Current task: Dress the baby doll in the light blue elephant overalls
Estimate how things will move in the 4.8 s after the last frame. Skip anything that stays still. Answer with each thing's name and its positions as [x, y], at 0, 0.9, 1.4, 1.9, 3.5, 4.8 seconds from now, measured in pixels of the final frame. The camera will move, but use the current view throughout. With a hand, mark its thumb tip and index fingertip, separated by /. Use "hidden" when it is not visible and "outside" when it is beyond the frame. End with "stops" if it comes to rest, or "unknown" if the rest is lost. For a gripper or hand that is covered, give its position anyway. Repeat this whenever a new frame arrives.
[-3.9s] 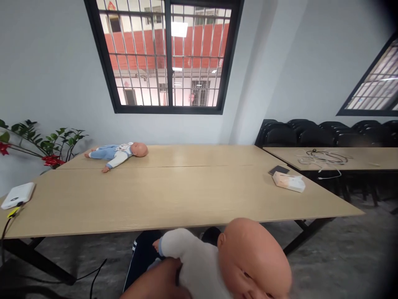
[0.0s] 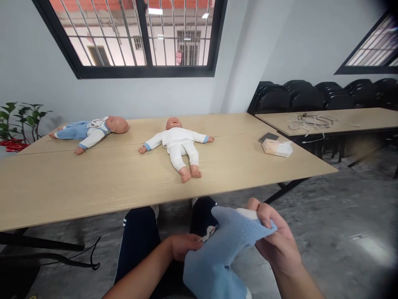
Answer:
light blue elephant overalls: [221, 253] [174, 229] [172, 215] [185, 199] [183, 161] [182, 162]
left hand: [201, 240]/[203, 246] [173, 211]/[178, 217] [162, 201]/[167, 206] [157, 190]/[162, 189] [169, 137]/[168, 145] [174, 149]/[174, 145]
right hand: [262, 224]/[267, 229] [189, 197]/[179, 190] [183, 187]/[184, 205] [198, 174]/[196, 178] [185, 141]/[183, 136] [182, 143]/[177, 134]

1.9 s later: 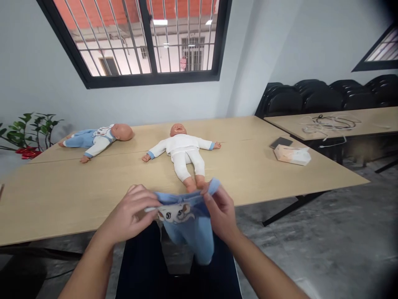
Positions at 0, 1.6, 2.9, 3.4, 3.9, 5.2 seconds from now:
light blue elephant overalls: [188, 220] [186, 171] [186, 172] [186, 170] [187, 170] [187, 180]
left hand: [157, 208]/[163, 207] [172, 145]/[171, 154] [177, 158]/[177, 154] [178, 159]/[172, 158] [178, 158]/[174, 159] [178, 184]/[186, 181]
right hand: [202, 192]/[201, 195] [189, 149]/[187, 144] [185, 152]/[180, 142] [178, 145]/[172, 143] [178, 226]/[173, 213] [176, 198]/[175, 202]

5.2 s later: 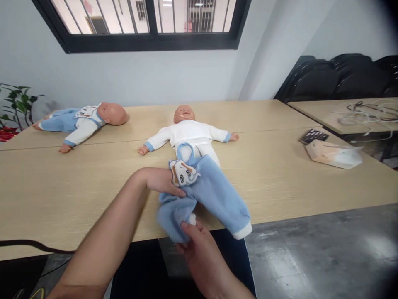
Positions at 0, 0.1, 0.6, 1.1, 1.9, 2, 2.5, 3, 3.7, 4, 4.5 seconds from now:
light blue elephant overalls: [199, 189] [198, 189] [200, 182] [200, 178] [200, 176] [200, 176] [203, 175] [204, 173] [204, 178] [215, 201] [206, 190]
left hand: [187, 196]/[196, 187] [190, 184]/[196, 180] [193, 189]/[201, 171] [196, 167]/[200, 160] [189, 153]/[200, 163] [191, 161]/[201, 164] [212, 192]/[214, 175] [216, 187]/[213, 172] [204, 197]/[207, 179] [197, 217]/[209, 209] [189, 208]/[202, 184]
right hand: [184, 220]/[182, 222] [190, 216]/[186, 216] [195, 207]/[200, 191] [195, 207]/[199, 194] [200, 205]/[198, 202] [199, 205]/[195, 202] [202, 205]/[197, 190] [199, 199]/[198, 185] [229, 212]/[216, 206] [196, 166]/[192, 156] [235, 145]/[230, 145]

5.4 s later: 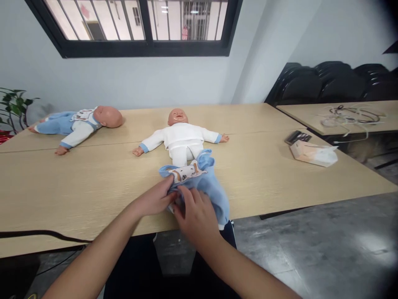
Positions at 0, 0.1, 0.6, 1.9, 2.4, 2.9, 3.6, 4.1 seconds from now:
light blue elephant overalls: [200, 183] [200, 182] [197, 178] [194, 199] [192, 199] [192, 199] [191, 199] [178, 196]
left hand: [179, 191]/[182, 184] [181, 192]/[182, 187] [176, 202]/[181, 188] [170, 210]/[188, 201] [164, 213]/[186, 205] [160, 211]/[183, 201] [154, 207]/[175, 191] [152, 192]/[151, 179]
right hand: [176, 206]/[177, 189] [180, 203]/[179, 186] [186, 198]/[182, 179] unknown

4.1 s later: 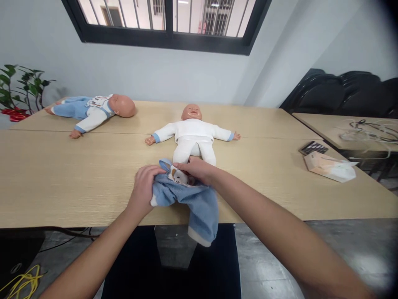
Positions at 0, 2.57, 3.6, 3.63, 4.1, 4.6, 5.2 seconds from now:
light blue elephant overalls: [188, 194] [174, 191] [185, 153] [186, 152] [184, 155] [189, 157] [183, 157]
left hand: [162, 186]/[163, 173] [164, 165]/[158, 161] [159, 180]/[148, 173] [159, 181]/[148, 173] [166, 191]/[159, 185] [184, 146]/[183, 147] [197, 138]/[189, 139]

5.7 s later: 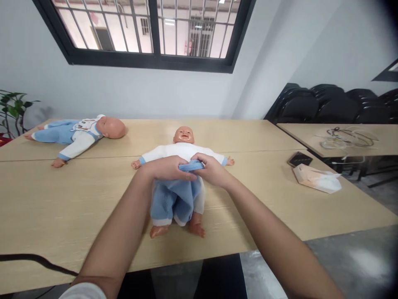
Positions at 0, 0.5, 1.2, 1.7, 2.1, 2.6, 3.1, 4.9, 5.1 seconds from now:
light blue elephant overalls: [175, 193] [173, 187] [169, 186] [180, 187] [182, 193] [190, 200] [188, 207] [201, 216] [203, 218]
left hand: [196, 175]/[188, 178] [186, 168]/[192, 162] [183, 171]/[178, 176] [190, 174]/[194, 161] [200, 187]/[198, 170] [208, 199]/[196, 185] [201, 206]/[213, 196] [198, 222]/[202, 220] [196, 221]/[206, 214]
right hand: [192, 167]/[193, 164] [175, 249]/[178, 227] [182, 213]/[186, 192] [190, 198]/[191, 181] [185, 200]/[183, 186] [195, 203]/[192, 195] [204, 206]/[200, 172] [205, 169]/[206, 162] [204, 170]/[207, 163]

